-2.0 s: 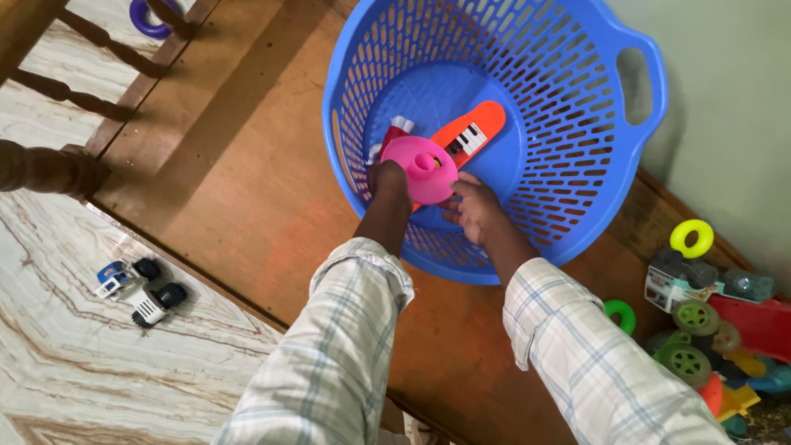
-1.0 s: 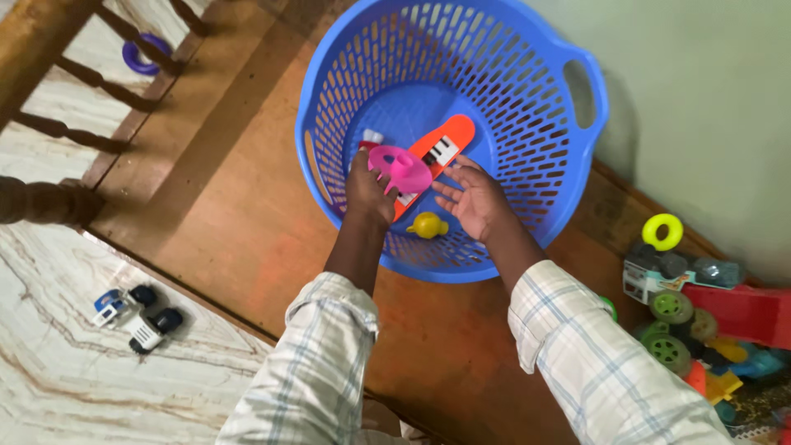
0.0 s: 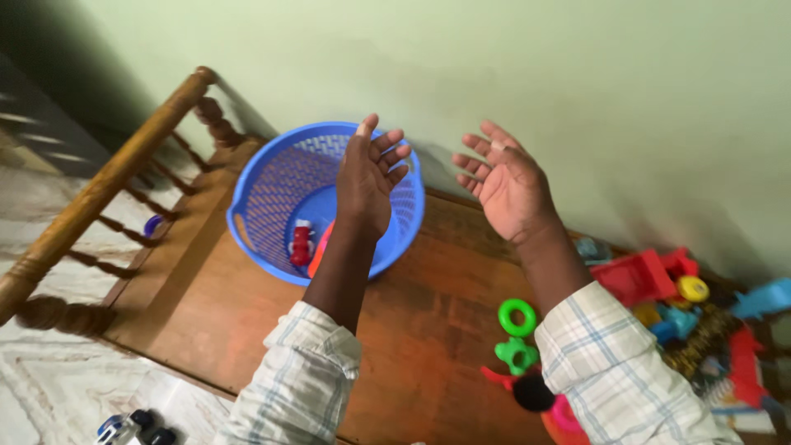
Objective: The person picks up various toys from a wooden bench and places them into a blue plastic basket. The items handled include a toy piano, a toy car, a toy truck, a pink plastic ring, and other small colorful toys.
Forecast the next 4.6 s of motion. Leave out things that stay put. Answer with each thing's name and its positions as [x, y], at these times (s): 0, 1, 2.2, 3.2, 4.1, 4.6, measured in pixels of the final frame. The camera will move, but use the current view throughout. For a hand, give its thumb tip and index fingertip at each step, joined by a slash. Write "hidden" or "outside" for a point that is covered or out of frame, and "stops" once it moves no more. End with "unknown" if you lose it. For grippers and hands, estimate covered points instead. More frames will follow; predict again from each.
black toy motorcycle: hidden [558, 346] [558, 346] [553, 366] [587, 345] [640, 266]
left hand: [361, 130]/[374, 118] [635, 237]/[634, 242] [536, 333]/[535, 328] [538, 355]/[536, 355] [556, 314]/[560, 321] [592, 240]/[602, 244]
right hand: [496, 149]/[483, 123] [757, 281]/[737, 265] [584, 355]/[580, 357] [574, 376]/[576, 380] [635, 370]/[633, 366] [706, 289]/[707, 283]

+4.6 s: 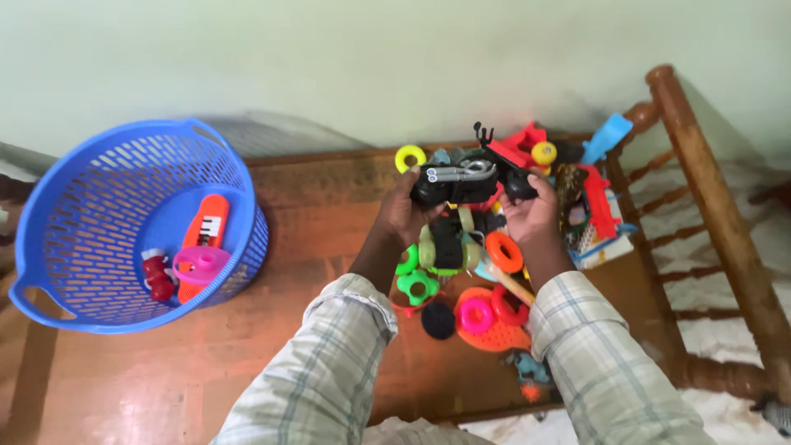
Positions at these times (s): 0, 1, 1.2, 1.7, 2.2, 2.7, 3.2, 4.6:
black toy motorcycle: [470, 178] [351, 74] [301, 67] [151, 81] [23, 113] outside [81, 211] [201, 247]
left hand: [413, 171]/[428, 169] [241, 82]/[248, 58] [177, 71]/[204, 55] outside/[29, 77] outside outside outside/[12, 241] [171, 266]/[180, 263]
right hand: [533, 178]/[535, 171] [482, 49]/[485, 32] [443, 41]/[444, 24] [310, 42]/[312, 17] [181, 59]/[187, 29] [104, 115]/[117, 82] [161, 177]/[171, 155] [240, 224]/[251, 212]

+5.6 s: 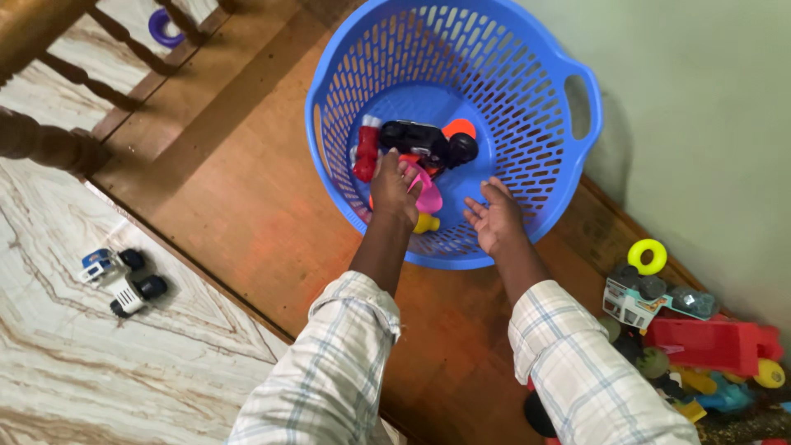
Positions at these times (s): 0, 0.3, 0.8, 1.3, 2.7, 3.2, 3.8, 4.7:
left hand: [392, 150]/[392, 151] [395, 153]/[404, 152] [455, 157]/[465, 147] [612, 200]/[615, 181] outside outside outside outside
right hand: [484, 186]/[491, 177] [511, 194]/[512, 181] [633, 234]/[608, 201] outside/[776, 279] outside outside outside outside

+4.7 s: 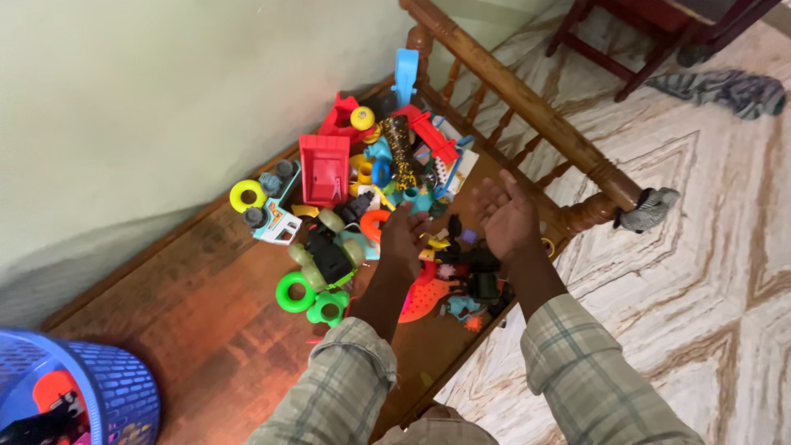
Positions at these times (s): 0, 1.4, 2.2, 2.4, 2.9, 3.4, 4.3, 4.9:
black toy truck with green wheels: [326, 253] [328, 242] [329, 232] [330, 231] [329, 237] [326, 231] [297, 210] [210, 200]
left hand: [404, 206]/[412, 204] [309, 247]/[313, 248] [335, 250]/[324, 252] [338, 251]/[324, 251] [325, 244]/[322, 252] [322, 244]/[319, 249] [303, 225]/[292, 223] [231, 220]/[212, 206]
right hand: [513, 181]/[502, 174] [373, 229]/[374, 227] [354, 242]/[367, 228] [360, 242]/[368, 230] [361, 234]/[365, 229] [361, 228]/[365, 223] [354, 195]/[347, 191] [306, 171]/[296, 160]

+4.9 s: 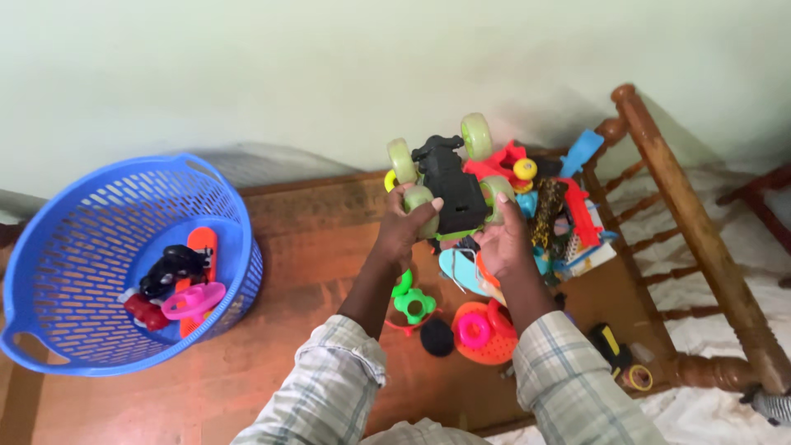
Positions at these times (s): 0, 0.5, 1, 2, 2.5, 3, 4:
black toy truck with green wheels: [449, 183] [431, 149] [381, 152] [174, 179] [100, 202] [39, 235] [50, 267]
left hand: [439, 202]/[418, 185] [407, 191]/[391, 165] [351, 202]/[336, 166] [147, 240]/[138, 202] [77, 254]/[65, 223] [26, 285]/[25, 261] [32, 297]/[33, 287]
right hand: [502, 198]/[490, 186] [501, 170]/[479, 155] [461, 170]/[443, 147] [259, 175]/[248, 150] [179, 186]/[174, 171] [114, 214]/[107, 205] [98, 247]/[107, 237]

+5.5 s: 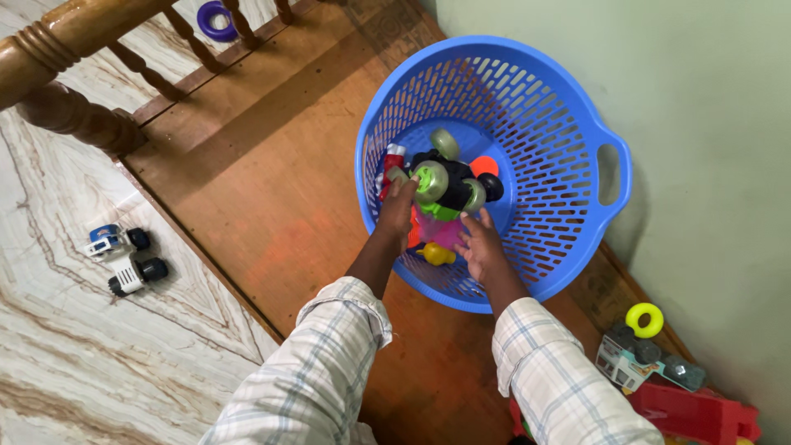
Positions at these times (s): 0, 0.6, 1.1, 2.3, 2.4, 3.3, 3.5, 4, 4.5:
left hand: [416, 180]/[400, 178] [400, 171]/[410, 163] [466, 191]/[467, 156] outside outside outside outside outside outside
right hand: [463, 215]/[477, 207] [500, 223]/[505, 210] [606, 273]/[592, 228] outside outside outside outside outside outside

